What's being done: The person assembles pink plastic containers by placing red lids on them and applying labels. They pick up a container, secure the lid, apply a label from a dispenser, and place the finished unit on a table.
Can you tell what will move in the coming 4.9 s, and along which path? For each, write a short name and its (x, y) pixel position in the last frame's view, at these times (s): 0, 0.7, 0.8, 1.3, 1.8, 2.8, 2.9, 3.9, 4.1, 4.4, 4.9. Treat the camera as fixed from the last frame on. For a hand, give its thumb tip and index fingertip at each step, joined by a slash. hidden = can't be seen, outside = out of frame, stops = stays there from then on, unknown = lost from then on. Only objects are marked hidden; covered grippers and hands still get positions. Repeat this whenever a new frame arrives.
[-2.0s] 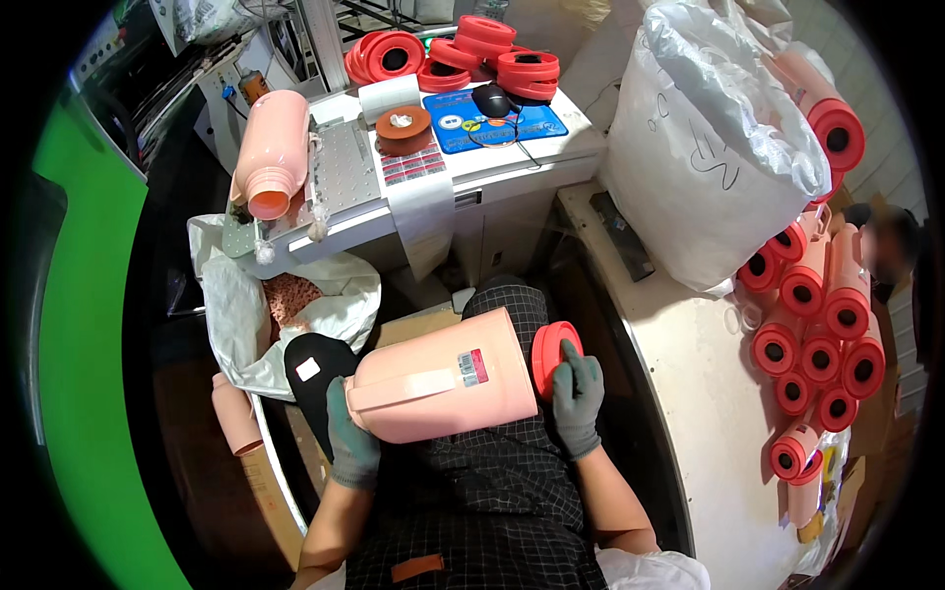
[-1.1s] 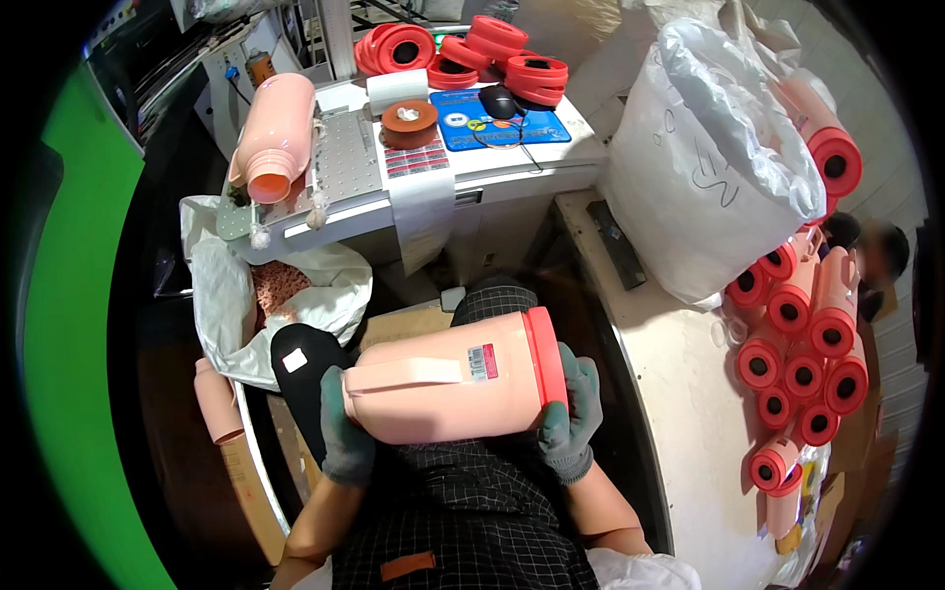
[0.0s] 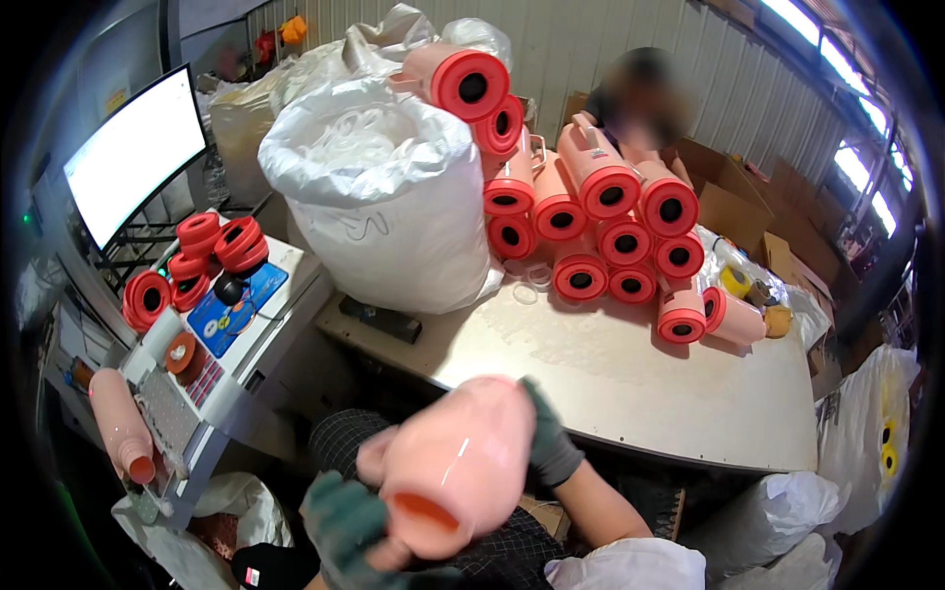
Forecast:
pink plastic jug: (455, 465) (644, 141) (634, 141) hidden hidden hidden hidden hidden hidden hidden hidden
red round lid: (547, 320) (676, 165) (674, 157) hidden hidden hidden hidden hidden hidden hidden hidden
pink plastic jug: outside outside outside outside outside outside outside outside outside (307, 542) (372, 532)
strip of barcode labels: (219, 397) (219, 397) (219, 397) (219, 397) (248, 402) (276, 433) (282, 430) (249, 410) stops
orange tape roll: (183, 354) (183, 354) (183, 354) (183, 354) (183, 354) (199, 355) stops
left hand: (425, 543)/(398, 520) (391, 514)/(373, 488) (387, 517)/(368, 492) (320, 484)/(306, 475) (282, 422)/(270, 423) (359, 504)/(362, 501) (358, 500)/(359, 497) outside outside outside (402, 553)/(328, 505)
right hand: (526, 382)/(489, 381) (664, 136)/(660, 137) (651, 133)/(647, 136) (423, 350)/(420, 350) (220, 377)/(210, 329) (201, 377)/(205, 343) (200, 374)/(204, 341) (350, 501)/(347, 499) (331, 528)/(324, 523) (278, 455)/(262, 460) (386, 532)/(343, 501)

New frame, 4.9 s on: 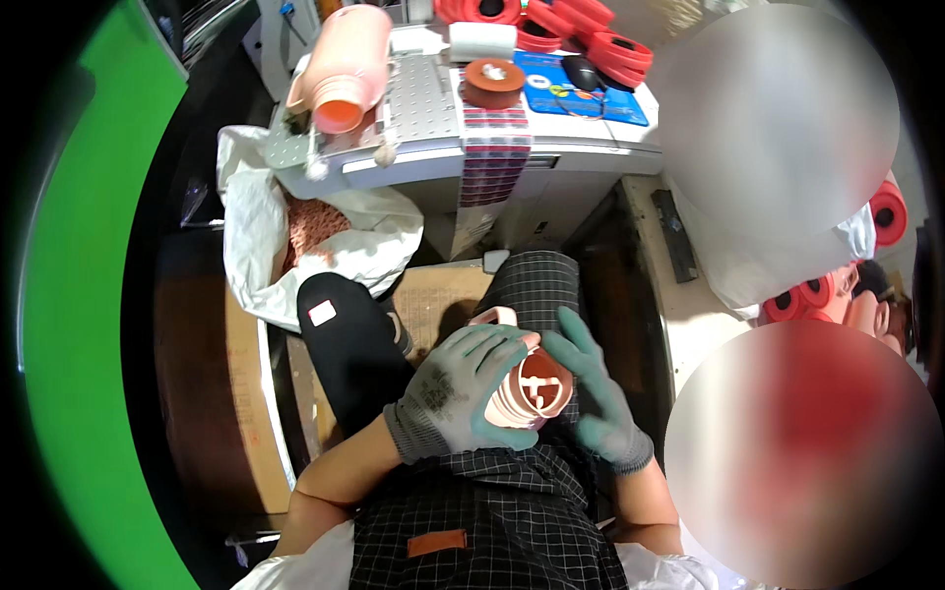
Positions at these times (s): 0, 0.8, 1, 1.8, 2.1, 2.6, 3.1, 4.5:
pink plastic jug: (520, 386) (484, 399) (469, 391) (449, 381) (471, 379) (510, 376) (476, 376) (517, 400)
white plastic ring: hidden hidden hidden hidden (757, 353) (583, 320) (482, 369) hidden
small pink plastic sprue: (539, 386) (552, 425) hidden hidden hidden hidden hidden hidden
left hand: (534, 436)/(533, 335) (537, 442)/(548, 370) (509, 422)/(502, 352) (455, 412)/(464, 334) (465, 405)/(487, 331) (518, 402)/(529, 315) (484, 414)/(470, 382) (547, 461)/(553, 432)
right hand: (558, 412)/(555, 347) (543, 430)/(544, 418) (610, 371)/(602, 372) (620, 334)/(618, 330) (743, 349)/(752, 344) (616, 329)/(615, 303) (485, 419)/(494, 375) (591, 454)/(623, 398)

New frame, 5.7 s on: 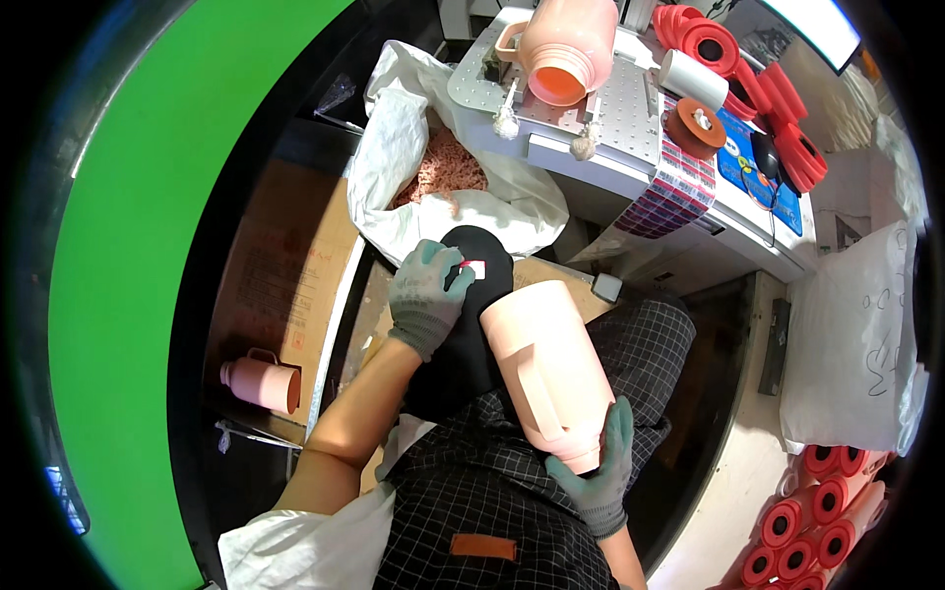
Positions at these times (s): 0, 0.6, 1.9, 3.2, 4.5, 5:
pink plastic jug: (549, 372) (549, 376) (760, 242) (572, 37) stops
pink plastic jug: (569, 44) (569, 44) (581, 50) (521, 373) (534, 357) (521, 360)
small barcode sticker: (472, 270) (512, 332) (763, 171) hidden hidden hidden
red round lid: (803, 152) (803, 152) (803, 152) (803, 152) (769, 162) (806, 272)
red round lid: (794, 170) (794, 170) (794, 170) (794, 170) (758, 177) (760, 182)
left hand: (469, 271)/(455, 257) (504, 336)/(503, 345) (571, 131)/(596, 101) (493, 317)/(497, 275) (489, 299)/(502, 267) (490, 292)/(490, 263)
right hand: (551, 459)/(613, 405) (542, 467)/(604, 410) (731, 344)/(803, 325) (745, 158)/(756, 146) (740, 196)/(752, 173) (786, 291)/(805, 296)

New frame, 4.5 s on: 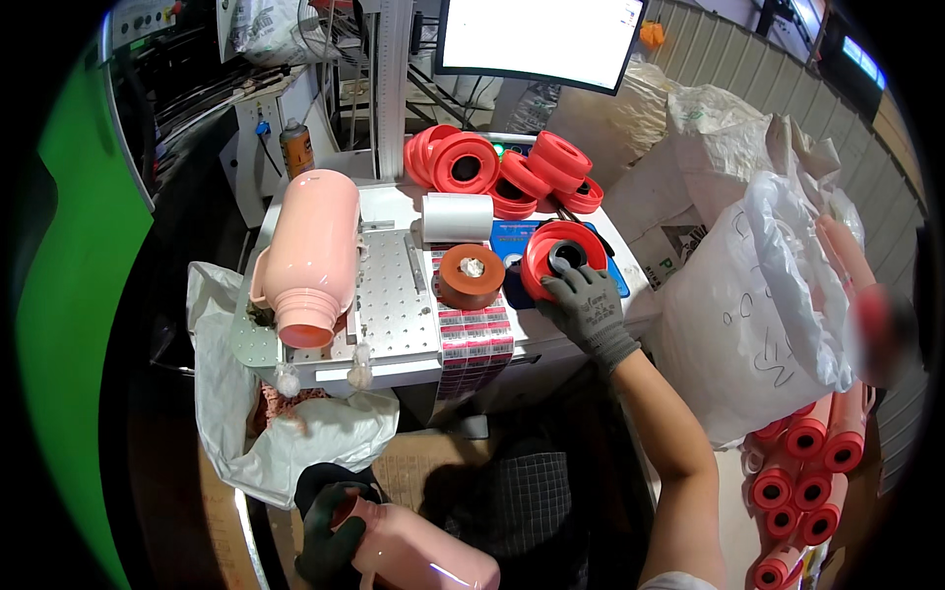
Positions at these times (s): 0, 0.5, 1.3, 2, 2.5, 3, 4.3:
pink plastic jug: (421, 553) (411, 567) (448, 520) (486, 566) (457, 561) outside (522, 547)
red round lid: (564, 254) (644, 359) (610, 507) (600, 558) (576, 554) outside (627, 547)
left hand: (357, 524)/(353, 493) (351, 525)/(338, 500) (353, 521)/(358, 515) (353, 526)/(374, 531) (342, 528)/(350, 524) (352, 547)/(363, 543) (399, 540)/(392, 512)
right hand: (548, 304)/(550, 277) (627, 385)/(652, 372) (608, 508)/(616, 483) (588, 580)/(601, 531) (709, 543)/(664, 504) (748, 554)/(682, 476) (737, 548)/(707, 496)

